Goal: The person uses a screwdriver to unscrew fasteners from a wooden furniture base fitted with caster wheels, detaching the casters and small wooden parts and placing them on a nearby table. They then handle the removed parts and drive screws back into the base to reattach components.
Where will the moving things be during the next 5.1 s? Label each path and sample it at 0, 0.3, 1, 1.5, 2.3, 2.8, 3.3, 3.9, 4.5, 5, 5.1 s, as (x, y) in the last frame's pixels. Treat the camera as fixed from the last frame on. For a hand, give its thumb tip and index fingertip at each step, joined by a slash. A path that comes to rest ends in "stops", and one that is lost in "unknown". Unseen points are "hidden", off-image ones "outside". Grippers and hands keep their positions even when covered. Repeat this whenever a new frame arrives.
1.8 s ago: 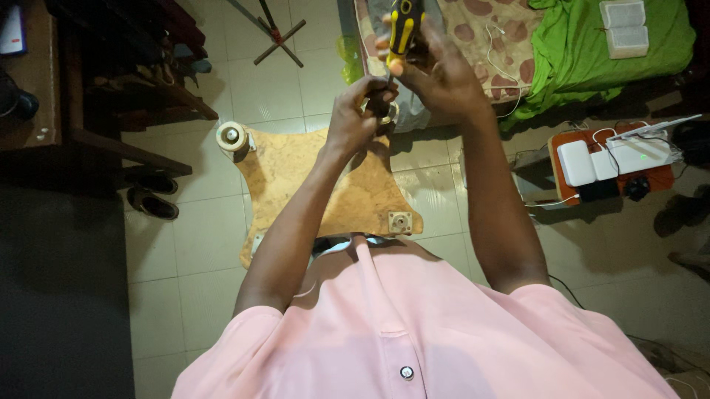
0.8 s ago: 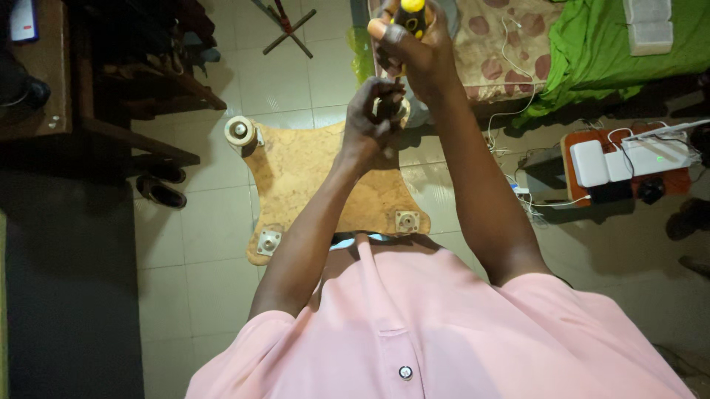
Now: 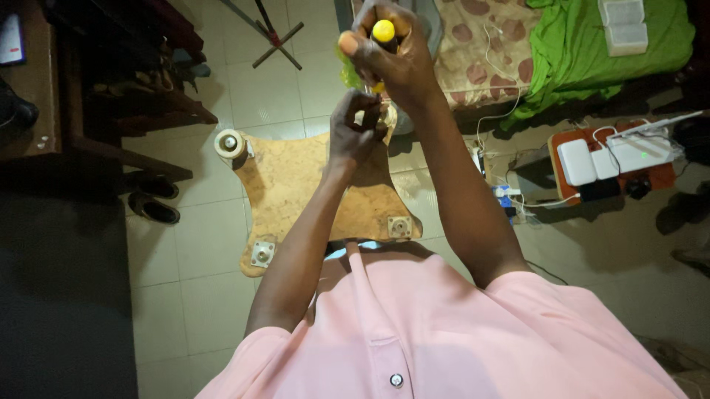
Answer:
yellow and black screwdriver: (383, 50) (408, 64) (392, 48) (391, 36) (409, 46) (383, 44) (375, 43) (391, 35) (398, 38) (412, 42) (407, 39)
left hand: (382, 119)/(375, 103) (387, 123)/(387, 105) (382, 122)/(379, 99) (389, 121)/(384, 91) (384, 111)/(388, 91) (373, 115)/(381, 96) (374, 111)/(379, 91) (384, 105)/(391, 92) (390, 106)/(392, 88) (385, 110)/(390, 90) (384, 111)/(389, 90)
right hand: (348, 44)/(364, 46) (412, 67)/(390, 62) (358, 27)/(370, 41) (373, 52)/(373, 42) (406, 34)/(400, 33) (351, 34)/(362, 25) (336, 20)/(358, 30) (363, 20)/(372, 13) (408, 60)/(387, 53) (377, 15)/(401, 21) (372, 15)/(391, 25)

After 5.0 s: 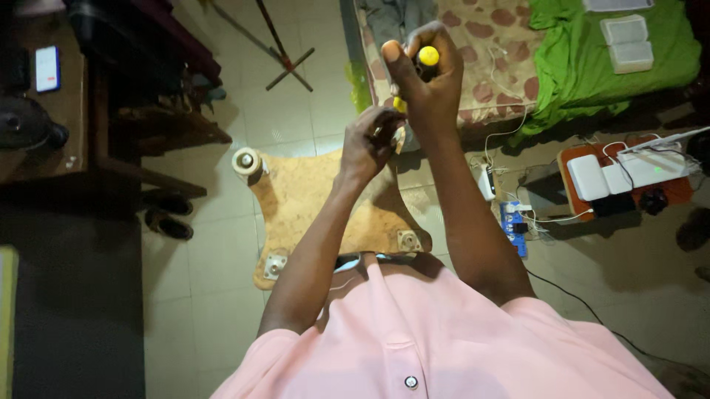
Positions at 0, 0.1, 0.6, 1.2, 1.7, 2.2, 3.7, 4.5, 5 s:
yellow and black screwdriver: (419, 73) (415, 70) (394, 70) (410, 65) (410, 56) (390, 75) (411, 80) (415, 87) (438, 100)
left hand: (392, 133)/(397, 115) (391, 134)/(397, 114) (388, 124)/(395, 107) (396, 125)/(403, 112) (387, 131)/(398, 107) (390, 121)/(392, 114) (403, 147)/(396, 115) (396, 138)/(397, 118) (405, 147)/(395, 119)
right hand: (388, 47)/(410, 54) (384, 47)/(401, 56) (377, 58)/(378, 47) (400, 79)/(393, 75) (398, 31)/(398, 37) (401, 56)/(374, 63) (393, 96)/(405, 63) (401, 112)/(401, 74) (401, 111)/(406, 96)

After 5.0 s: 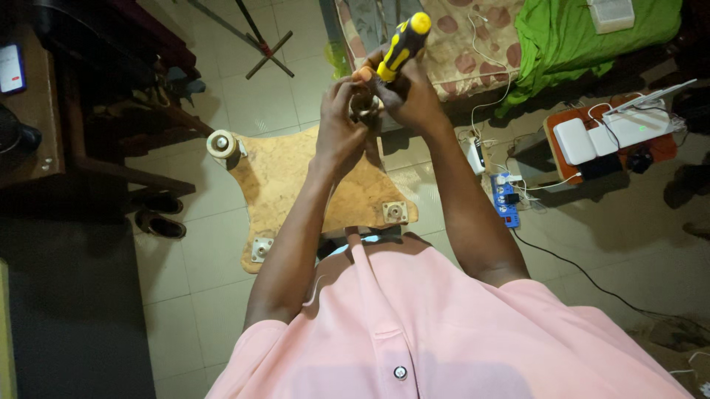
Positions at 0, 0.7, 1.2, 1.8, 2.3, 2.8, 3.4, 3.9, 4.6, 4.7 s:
yellow and black screwdriver: (396, 59) (438, 46) (363, 101) (314, 105) (339, 80) stops
gold cup-shaped furniture foot: (365, 104) (330, 109) (299, 124) (293, 132) (309, 137) (322, 138) (326, 133) (326, 125) (308, 127) (302, 132)
left hand: (377, 117)/(363, 88) (347, 124)/(332, 97) (318, 136)/(297, 113) (306, 150)/(294, 124) (322, 153)/(309, 125) (314, 152)/(310, 138) (313, 138)/(315, 126) (324, 144)/(317, 112) (301, 135)/(292, 114) (292, 138)/(294, 121)
right hand: (367, 77)/(370, 61) (407, 56)/(403, 58) (351, 114)/(360, 122) (321, 134)/(340, 116) (323, 135)/(331, 124) (332, 137)/(333, 135) (333, 132)/(332, 128) (351, 126)/(332, 127) (347, 127)/(335, 126) (340, 129)/(334, 132)

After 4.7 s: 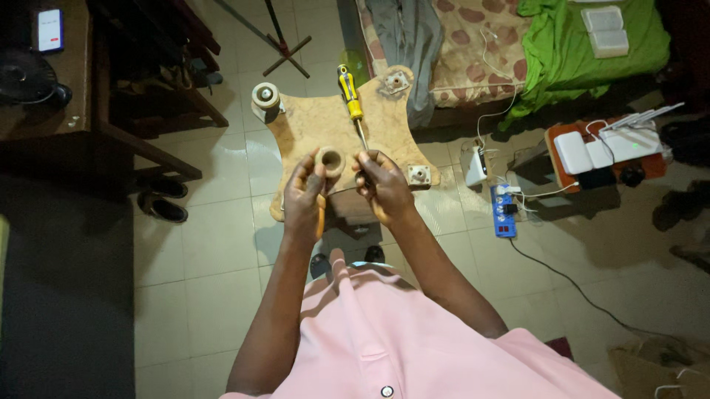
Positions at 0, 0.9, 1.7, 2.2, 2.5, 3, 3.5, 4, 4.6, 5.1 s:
gold cup-shaped furniture foot: (330, 161) (263, 271) (125, 276) (102, 242) (90, 204) (127, 165) (133, 153) (123, 139) (62, 89) (35, 76)
round silver leg spacer: hidden (249, 287) (58, 318) (37, 271) (31, 224) (16, 145) (67, 99) (78, 94) (55, 88) (47, 88)
left hand: (320, 167)/(320, 150) (265, 266)/(269, 251) (119, 288)/(122, 270) (112, 254)/(89, 232) (102, 215)/(78, 195) (76, 146)/(57, 140) (106, 111)/(75, 86) (118, 111)/(87, 81) (101, 117)/(82, 100) (108, 120)/(96, 108)
right hand: (366, 155)/(359, 158) (280, 281)/(278, 267) (168, 258)/(168, 264) (142, 228)/(143, 236) (124, 197)/(131, 207) (156, 168)/(156, 174) (160, 158)/(156, 164) (141, 140)/(142, 146) (81, 80)/(72, 82) (61, 83)/(61, 78)

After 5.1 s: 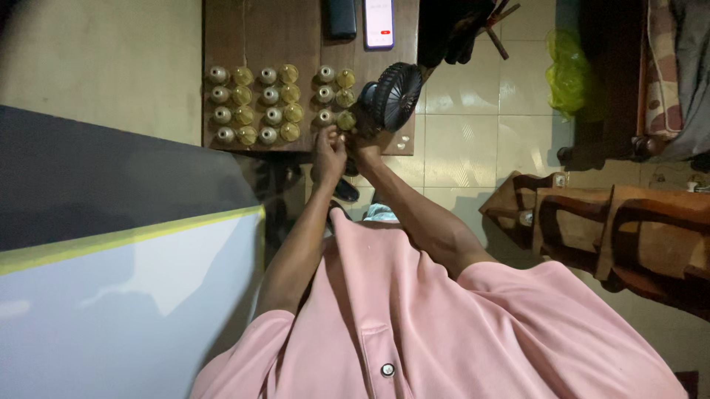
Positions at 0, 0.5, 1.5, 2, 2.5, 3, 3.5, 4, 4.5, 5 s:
left hand: (343, 138)/(334, 127) (347, 147)/(343, 135) (327, 117)/(328, 101) (334, 111)/(338, 94) (334, 115)/(332, 98) (343, 133)/(338, 137) (445, 190)/(454, 168) (464, 241)/(487, 227) (461, 246)/(465, 233) (503, 272)/(513, 260)
right hand: (340, 114)/(339, 109) (354, 138)/(341, 137) (367, 146)/(360, 150) (368, 148)/(362, 152) (366, 148)/(360, 152) (360, 157)/(360, 161) (441, 166)/(416, 156) (504, 248)/(476, 217) (502, 287)/(485, 263) (528, 297)/(514, 275)

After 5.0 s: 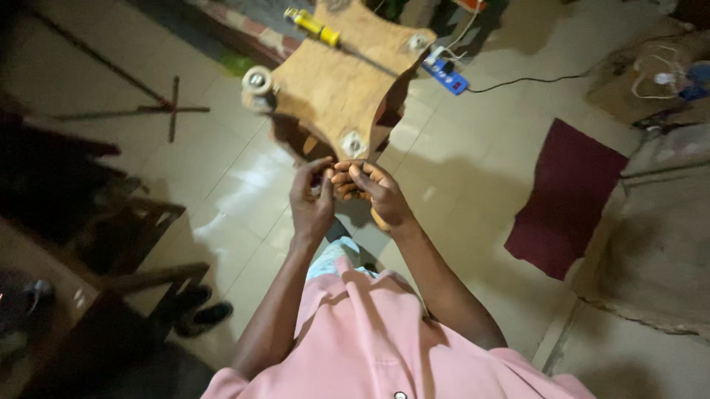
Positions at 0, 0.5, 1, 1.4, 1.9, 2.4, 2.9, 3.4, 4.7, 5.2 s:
yellow and black screwdriver: (327, 35) (327, 35) (389, 28) (387, 20) outside outside outside outside outside outside
left hand: (331, 174)/(327, 161) (382, 104)/(380, 99) (392, 93)/(379, 89) (426, 83)/(413, 78) (388, 94)/(378, 69) (367, 1)/outside (368, 16)/outside (370, 12)/(343, 1) (365, 19)/(347, 6) (367, 15)/(347, 5)
right hand: (355, 170)/(339, 168) (406, 49)/(397, 49) (380, 63)/(376, 37) (383, 46)/(364, 38) (381, 34)/(388, 22) outside outside outside outside outside

